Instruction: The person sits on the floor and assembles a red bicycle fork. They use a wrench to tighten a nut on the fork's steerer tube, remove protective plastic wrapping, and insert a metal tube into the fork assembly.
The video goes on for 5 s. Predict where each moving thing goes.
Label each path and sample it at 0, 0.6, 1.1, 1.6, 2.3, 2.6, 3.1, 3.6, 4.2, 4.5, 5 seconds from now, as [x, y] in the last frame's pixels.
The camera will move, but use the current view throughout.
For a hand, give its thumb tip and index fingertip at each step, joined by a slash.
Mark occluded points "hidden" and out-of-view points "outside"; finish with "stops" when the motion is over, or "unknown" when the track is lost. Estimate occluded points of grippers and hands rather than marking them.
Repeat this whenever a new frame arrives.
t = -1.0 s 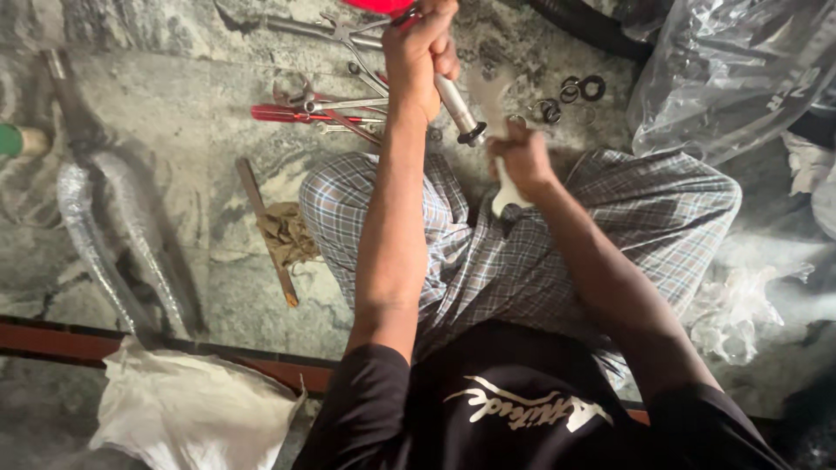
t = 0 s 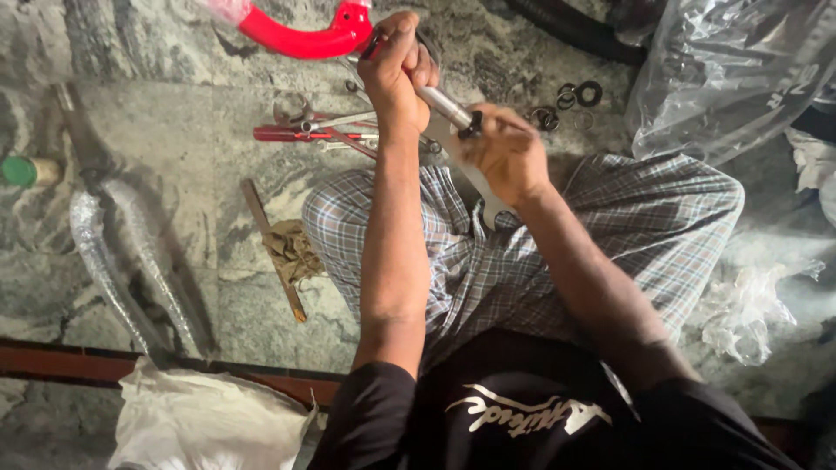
red bicycle fork: [354, 33] [359, 36] [360, 38] [355, 37] [359, 37] [357, 34] [359, 36] [361, 37] [362, 45] [400, 61] [413, 62]
black threaded ring nut: [472, 125] [477, 129] [485, 130] [484, 126] [488, 126] [488, 125] [488, 128] [490, 132] [482, 157] [473, 164] [490, 172]
left hand: [407, 26]/[410, 26] [408, 27]/[411, 30] [412, 30]/[416, 29] [408, 28]/[413, 28] [404, 26]/[408, 26] [406, 24]/[410, 24] [404, 28]/[410, 28] [407, 29]/[411, 28] [405, 43]/[405, 51] [432, 62]/[429, 78] [444, 66]/[440, 74]
right hand: [503, 110]/[483, 109] [511, 119]/[503, 102] [516, 119]/[504, 107] [502, 120]/[487, 111] [508, 121]/[495, 109] [508, 125]/[488, 113] [505, 128]/[490, 113] [511, 129]/[501, 107] [487, 132]/[475, 129] [464, 155]/[461, 142] [486, 150]/[481, 144]

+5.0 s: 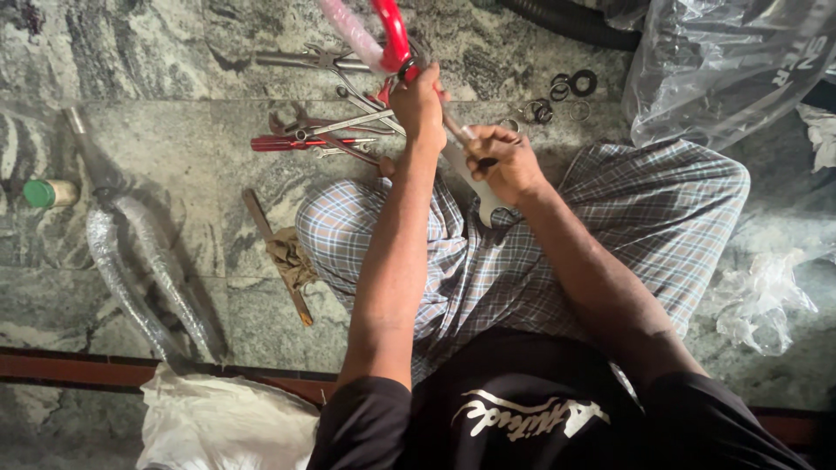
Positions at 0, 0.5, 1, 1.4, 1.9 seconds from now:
red bicycle fork: [400, 59] [424, 57] [415, 70] [430, 80] [432, 75]
left hand: [431, 59]/[429, 68] [386, 36]/[397, 40] [379, 48]/[391, 45] [381, 79]/[405, 63] [372, 70]/[400, 51]
right hand: [478, 141]/[472, 134] [481, 161]/[473, 158] [497, 143]/[498, 124] [493, 124]/[495, 110] [500, 121]/[502, 106]

